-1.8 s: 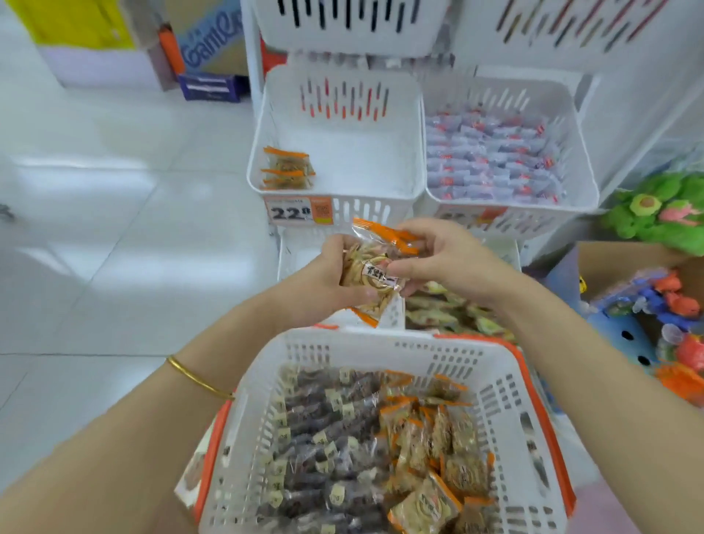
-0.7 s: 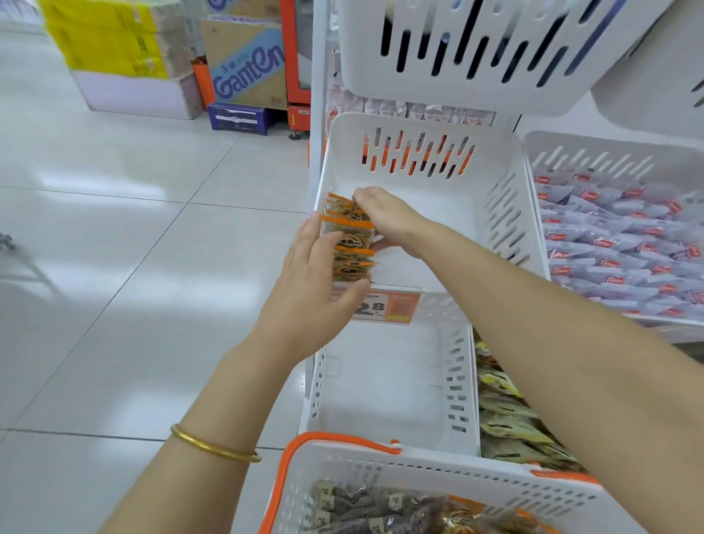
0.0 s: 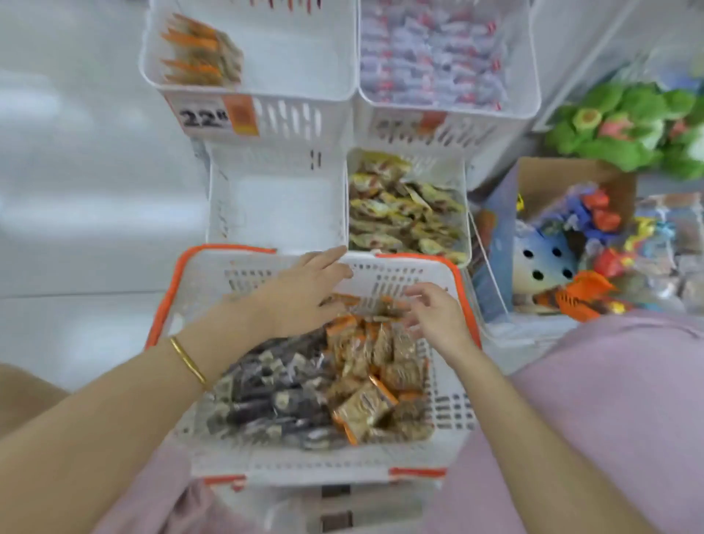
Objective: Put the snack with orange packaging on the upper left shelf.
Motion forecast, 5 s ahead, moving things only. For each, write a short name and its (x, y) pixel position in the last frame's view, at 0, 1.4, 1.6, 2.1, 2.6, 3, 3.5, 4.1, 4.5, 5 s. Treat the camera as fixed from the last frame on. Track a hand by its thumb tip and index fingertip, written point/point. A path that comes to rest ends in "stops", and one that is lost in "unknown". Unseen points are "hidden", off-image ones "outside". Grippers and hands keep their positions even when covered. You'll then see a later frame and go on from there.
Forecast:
orange-edged snack packets: hidden (346, 289) (345, 282) (321, 237) outside (205, 13) (211, 17) stops
left hand: (346, 297)/(356, 264) (354, 303)/(340, 267) (324, 236)/(333, 259) (326, 259)/(300, 167) (188, 54)/(170, 13) (200, 57)/(192, 49) (194, 70)/(192, 60) (321, 293)/(328, 277) (341, 286)/(348, 273) (332, 257)/(324, 278)
right hand: (411, 297)/(399, 292) (354, 272)/(359, 254) (376, 271)/(381, 255) (325, 228)/(326, 189) outside (214, 11)/(204, 0) (246, 10)/outside (391, 328)/(401, 309) (390, 326)/(396, 303) (360, 283)/(352, 274)

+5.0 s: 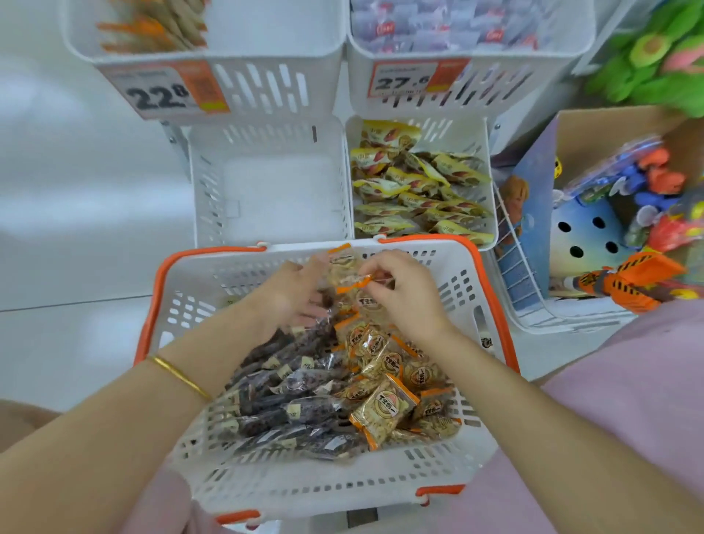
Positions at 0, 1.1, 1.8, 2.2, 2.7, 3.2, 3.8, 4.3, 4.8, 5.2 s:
orange-edged snack packets: (350, 280) (306, 237) outside outside outside stops
orange-edged snack packets: hidden hidden hidden hidden hidden hidden (383, 407) (386, 393) (361, 333) (353, 312)
left hand: (330, 254)/(324, 276) (317, 250)/(300, 200) outside outside outside (114, 29)/(124, 14) (339, 334)/(346, 310) (347, 327)/(359, 307) (365, 338)/(362, 313) (326, 286)/(310, 274)
right hand: (366, 281)/(355, 272) (310, 196)/(326, 133) outside outside outside outside (412, 377)/(400, 337) (401, 380)/(411, 383) (371, 326)/(385, 332) (374, 285)/(380, 283)

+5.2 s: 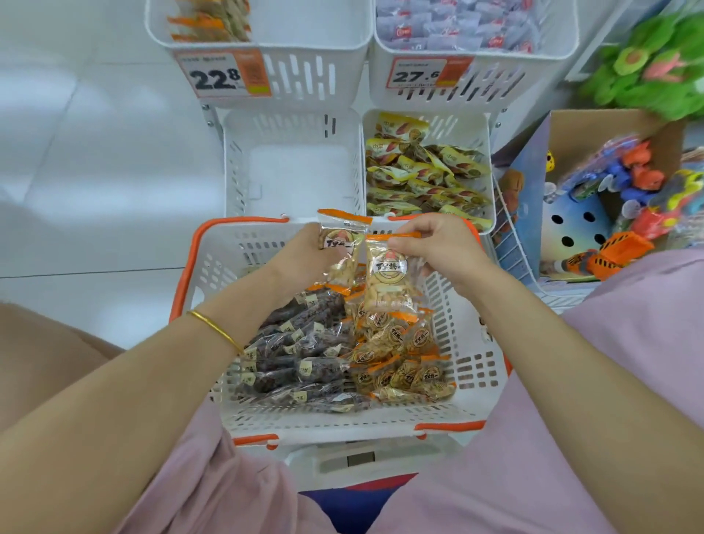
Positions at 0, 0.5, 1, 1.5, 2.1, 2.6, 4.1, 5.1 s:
orange-edged snack packets: (368, 262) (354, 247) (291, 27) outside (259, 55) (246, 40) stops
orange-edged snack packets: hidden hidden hidden hidden hidden hidden (386, 228) (262, 6)
left hand: (346, 242)/(331, 236) (371, 231)/(354, 233) (296, 44)/(288, 14) outside (191, 16)/(193, 18) (222, 41)/(222, 31) (355, 226)/(354, 219) (235, 48)/(214, 23)
right hand: (387, 240)/(392, 238) (371, 220)/(378, 216) (292, 13)/outside outside (271, 53)/(258, 59) outside/(259, 8) (403, 205)/(413, 204) outside

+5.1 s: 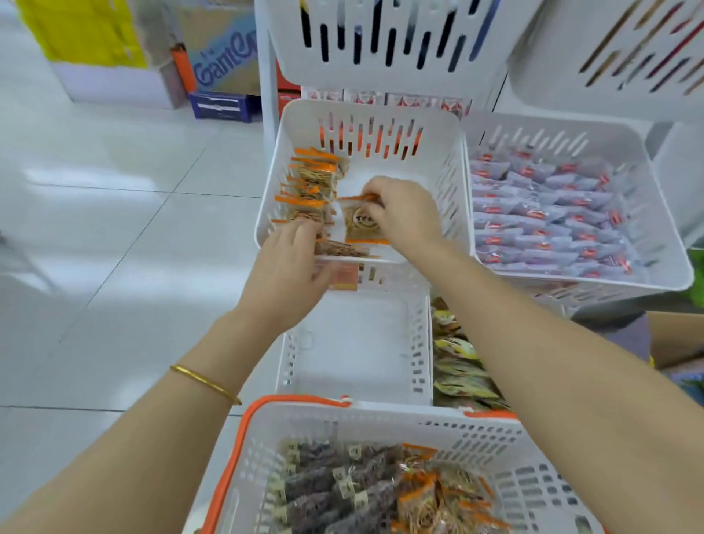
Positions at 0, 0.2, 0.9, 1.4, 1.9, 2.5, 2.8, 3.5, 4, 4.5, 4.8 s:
orange-edged snack packets: (364, 220) (342, 236) (349, 235) (349, 235) (349, 235) (349, 235) (349, 235) (349, 235) (349, 235) hidden hidden
orange-edged snack packets: hidden hidden hidden hidden (440, 516) (474, 463) (474, 445) (349, 208) (345, 208) (355, 208) (355, 208)
left hand: (335, 260)/(316, 232) (329, 268)/(311, 246) (422, 388)/(415, 347) (416, 491)/(424, 457) (421, 487)/(428, 452) (498, 499)/(463, 432) (480, 463)/(456, 391) (337, 264)/(315, 242) (339, 268)/(319, 241) (444, 467)/(451, 420) (428, 499)/(432, 456)
right hand: (364, 196)/(363, 193) (332, 230)/(337, 220) (497, 403)/(480, 400) (448, 528)/(438, 470) (436, 505)/(441, 504) (491, 439)/(492, 407) (471, 440)/(469, 385) (352, 200)/(345, 189) (349, 211)/(352, 186) (505, 477)/(488, 465) outside/(442, 497)

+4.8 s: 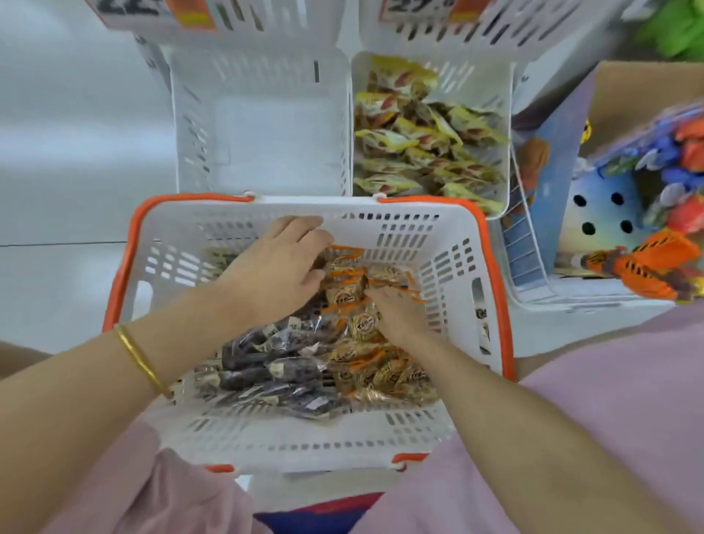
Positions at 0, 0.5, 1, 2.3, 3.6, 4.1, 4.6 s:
orange-edged snack packets: hidden (346, 338) (346, 238) outside hidden hidden hidden
orange-edged snack packets: hidden hidden hidden hidden hidden (375, 290) (365, 308)
left hand: (319, 265)/(329, 232) (330, 261)/(343, 233) (351, 263)/(335, 219) outside (323, 273)/(332, 246) (318, 260)/(326, 235) (320, 263)/(328, 237)
right hand: (384, 314)/(366, 286) (331, 356)/(338, 330) (340, 227)/(351, 219) outside (388, 312)/(390, 291) (373, 298)/(377, 279) (375, 306)/(373, 300)

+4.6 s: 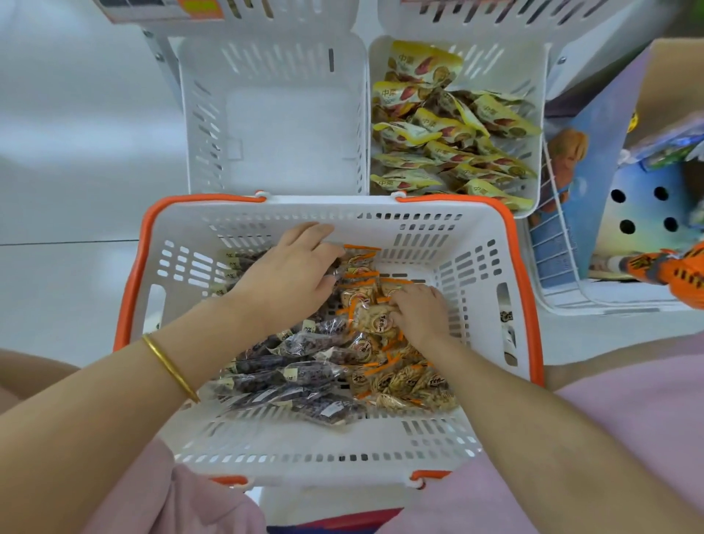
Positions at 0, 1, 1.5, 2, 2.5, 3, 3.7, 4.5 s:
orange-edged snack packets: (382, 309) (360, 264) (338, 231) (345, 181) outside outside outside outside
left hand: (335, 268)/(344, 240) (355, 239)/(349, 248) (296, 182)/(320, 191) (323, 197)/(323, 139) outside outside (312, 213)/(317, 194) (344, 278)/(356, 256)
right hand: (392, 308)/(390, 302) (371, 253)/(374, 241) (353, 204)/(342, 143) (326, 165)/(338, 119) outside outside (408, 177)/(389, 182) (421, 308)/(421, 299)

